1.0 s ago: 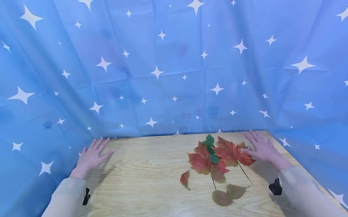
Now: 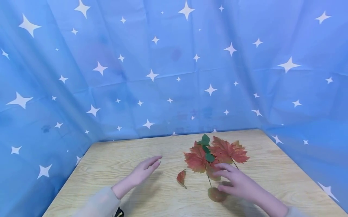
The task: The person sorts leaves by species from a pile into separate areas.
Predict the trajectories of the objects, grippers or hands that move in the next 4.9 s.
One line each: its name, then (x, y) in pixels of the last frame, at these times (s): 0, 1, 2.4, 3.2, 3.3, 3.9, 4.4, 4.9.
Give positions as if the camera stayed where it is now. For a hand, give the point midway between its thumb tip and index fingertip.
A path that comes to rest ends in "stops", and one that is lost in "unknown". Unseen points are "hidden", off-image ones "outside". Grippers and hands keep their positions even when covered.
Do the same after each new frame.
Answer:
small red-brown oval leaf: (181, 177) (181, 177) (184, 173) (170, 166) (165, 164) (141, 156) (132, 149) (129, 155)
small red-brown oval leaf: (217, 194) (216, 194) (210, 194) stops
left hand: (165, 159) (185, 172) (194, 174) (176, 165) (171, 162) (148, 154) (138, 148) (134, 154)
right hand: (219, 182) (218, 199) (210, 188) stops

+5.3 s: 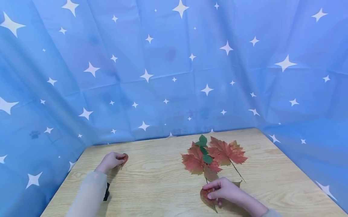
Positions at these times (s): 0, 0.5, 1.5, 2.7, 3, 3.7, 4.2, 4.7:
small red-brown oval leaf: (208, 197) (205, 184) (177, 154) (136, 155) (133, 159) stops
right hand: (209, 193) (207, 182) (180, 151) (141, 151) (137, 154) (136, 162) (137, 158) (136, 153)

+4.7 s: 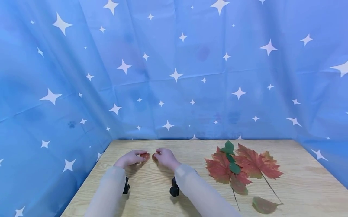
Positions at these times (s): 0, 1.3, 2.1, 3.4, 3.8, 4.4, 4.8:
small red-brown oval leaf: (239, 186) (239, 186) (239, 186) (235, 189) (234, 181) (224, 175) (224, 174)
small red-brown oval leaf: (264, 206) (264, 206) (264, 206) (262, 201) (260, 192) (253, 195) (252, 196)
left hand: (150, 155) (184, 148) (246, 186) (243, 194) (246, 183) (237, 173) (237, 172)
right hand: (159, 152) (215, 146) (261, 197) (269, 207) (267, 194) (256, 187) (255, 189)

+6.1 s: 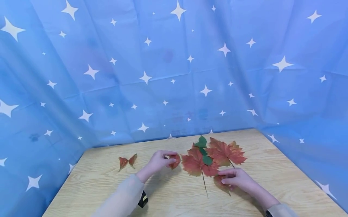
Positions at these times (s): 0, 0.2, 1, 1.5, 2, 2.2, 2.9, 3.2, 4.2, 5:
small red-brown oval leaf: (174, 161) (165, 157) (146, 159) stops
small red-brown oval leaf: (221, 183) (221, 183) (221, 183) (222, 182) (222, 182) (220, 182) (205, 156) (188, 150) (160, 153) (157, 159)
left hand: (181, 157) (172, 153) (151, 154) (152, 157) stops
right hand: (223, 177) (224, 177) (224, 177) (224, 177) (223, 177) (222, 176) (204, 153) (190, 147) (163, 150) (160, 157)

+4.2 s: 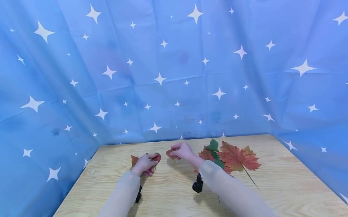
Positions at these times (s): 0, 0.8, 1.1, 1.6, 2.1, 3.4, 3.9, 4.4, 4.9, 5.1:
small red-brown oval leaf: (171, 154) (168, 159) stops
left hand: (161, 158) (161, 157) (162, 156) (161, 156) (162, 157) (209, 158) (215, 155) (215, 150) (219, 153) (220, 153)
right hand: (174, 151) (171, 158) (171, 157) (170, 156) (170, 154) (217, 152) (221, 165) stops

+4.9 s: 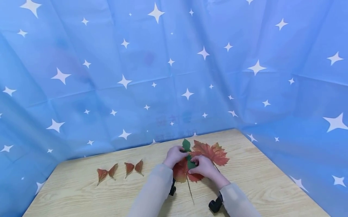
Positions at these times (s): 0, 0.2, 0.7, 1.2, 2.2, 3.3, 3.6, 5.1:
small green leaf: (188, 156) (187, 154) (184, 155) (182, 157) (179, 157) (161, 170) (146, 176) (89, 195)
left hand: (191, 152) (192, 153) (189, 154) (187, 155) (185, 154) (166, 168) (151, 174) (96, 193)
right hand: (194, 167) (194, 167) (195, 165) (198, 158) (200, 160) stops

